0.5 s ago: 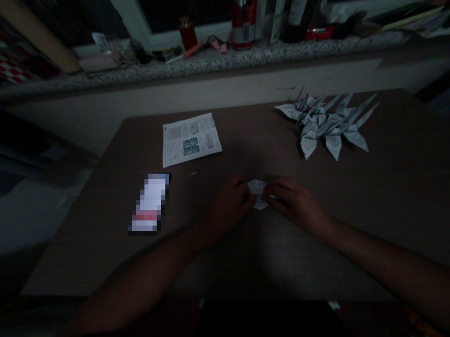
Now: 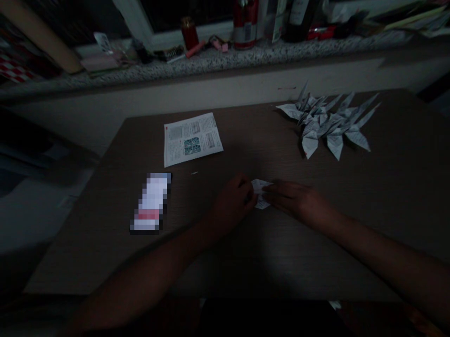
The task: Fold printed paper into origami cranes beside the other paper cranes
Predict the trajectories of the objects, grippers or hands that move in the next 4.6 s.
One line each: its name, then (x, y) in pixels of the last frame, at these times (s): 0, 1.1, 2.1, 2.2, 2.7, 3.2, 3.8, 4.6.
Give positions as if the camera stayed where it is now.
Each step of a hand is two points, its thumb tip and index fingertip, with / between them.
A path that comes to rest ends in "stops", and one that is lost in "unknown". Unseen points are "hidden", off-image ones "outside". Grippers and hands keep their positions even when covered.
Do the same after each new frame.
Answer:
left hand: (256, 195)/(254, 196) (249, 211)/(261, 203) (249, 212)/(260, 202) (249, 212)/(260, 202) (246, 213)/(258, 201) (236, 215)/(248, 202) (237, 215)/(249, 204) (256, 224)/(261, 201)
right hand: (272, 202)/(261, 200) (273, 205)/(264, 199) (275, 208)/(262, 201) (274, 207)/(261, 199) (273, 208)/(262, 201) (275, 209)/(262, 200) (291, 208)/(274, 202) (285, 216)/(272, 203)

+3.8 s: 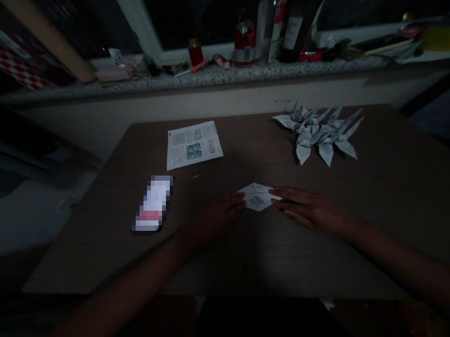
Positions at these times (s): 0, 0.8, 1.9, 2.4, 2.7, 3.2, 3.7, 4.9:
left hand: (236, 217)/(247, 206) (254, 226)/(258, 204) (237, 201)/(252, 190) (248, 210)/(255, 198) (250, 209)/(256, 200) (253, 205)/(257, 199) (253, 203)/(255, 199) (244, 207)/(254, 199)
right hand: (287, 211)/(271, 204) (281, 218)/(269, 206) (272, 207)/(259, 201) (268, 206)/(258, 200) (264, 206)/(257, 202) (263, 206)/(259, 202) (262, 201)/(256, 199) (263, 202)/(257, 201)

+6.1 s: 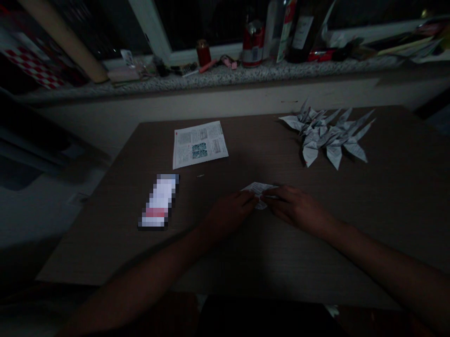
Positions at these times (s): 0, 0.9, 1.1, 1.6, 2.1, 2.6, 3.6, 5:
left hand: (249, 208)/(257, 200) (250, 212)/(259, 202) (249, 212)/(259, 202) (250, 213)/(259, 204) (251, 215)/(261, 203) (253, 215)/(260, 204) (247, 213)/(259, 203) (238, 217)/(251, 203)
right hand: (271, 207)/(261, 201) (270, 209)/(260, 202) (271, 209)/(260, 202) (271, 210)/(260, 201) (271, 213)/(260, 201) (282, 212)/(269, 201) (273, 211)/(260, 201) (275, 213)/(260, 202)

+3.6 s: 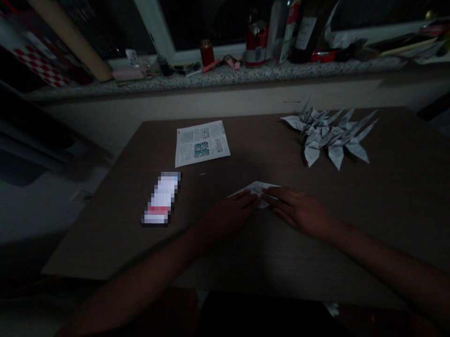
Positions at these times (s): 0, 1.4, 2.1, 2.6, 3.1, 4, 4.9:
left hand: (248, 211)/(260, 202) (239, 215)/(252, 202) (243, 218)/(251, 204) (243, 220)/(251, 204) (244, 215)/(251, 203) (253, 209)/(258, 199) (252, 194)/(254, 189)
right hand: (274, 210)/(261, 199) (276, 212)/(261, 200) (275, 211)/(262, 200) (284, 222)/(270, 198) (283, 207)/(272, 199) (276, 202)/(268, 197) (277, 190)/(272, 190)

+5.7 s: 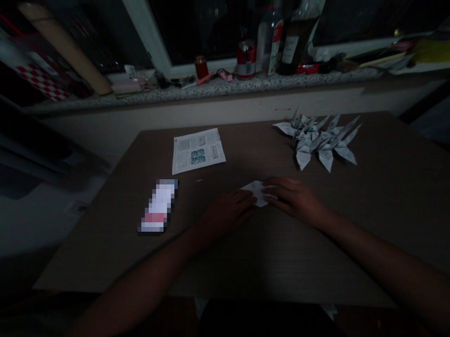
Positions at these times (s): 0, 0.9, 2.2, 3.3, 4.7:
left hand: (252, 213)/(255, 203) (256, 207)/(259, 201) (255, 196)/(255, 195) (249, 205)/(257, 200) (245, 219)/(251, 198)
right hand: (269, 200)/(261, 193) (268, 206)/(260, 202) (267, 202)/(261, 197) (271, 207)/(260, 201) (289, 211)/(271, 198)

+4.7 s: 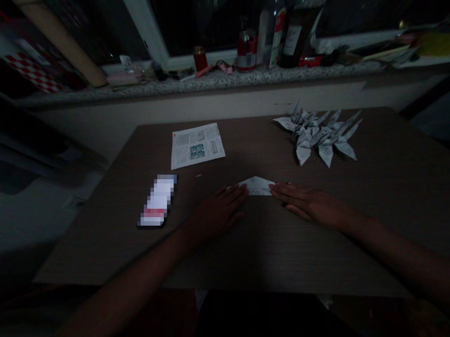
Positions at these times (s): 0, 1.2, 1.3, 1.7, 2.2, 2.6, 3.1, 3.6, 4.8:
partly folded printed origami paper: (257, 187) (253, 191) (252, 191) (254, 193) (253, 196) (253, 195) (253, 194) stops
left hand: (244, 214)/(250, 193) (248, 211)/(251, 198) (246, 209)/(250, 196) (244, 201)/(248, 191) (243, 201)/(250, 191) (248, 207)/(253, 197) (250, 203)/(253, 198) (250, 204)/(253, 200) (246, 204)/(254, 195)
right hand: (288, 207)/(271, 194) (268, 202)/(256, 196) (267, 202)/(256, 197) (267, 208)/(258, 203) (264, 203)/(253, 196) (264, 205)/(252, 198) (261, 202)/(256, 200) (261, 202)/(256, 200) (263, 200)/(251, 196)

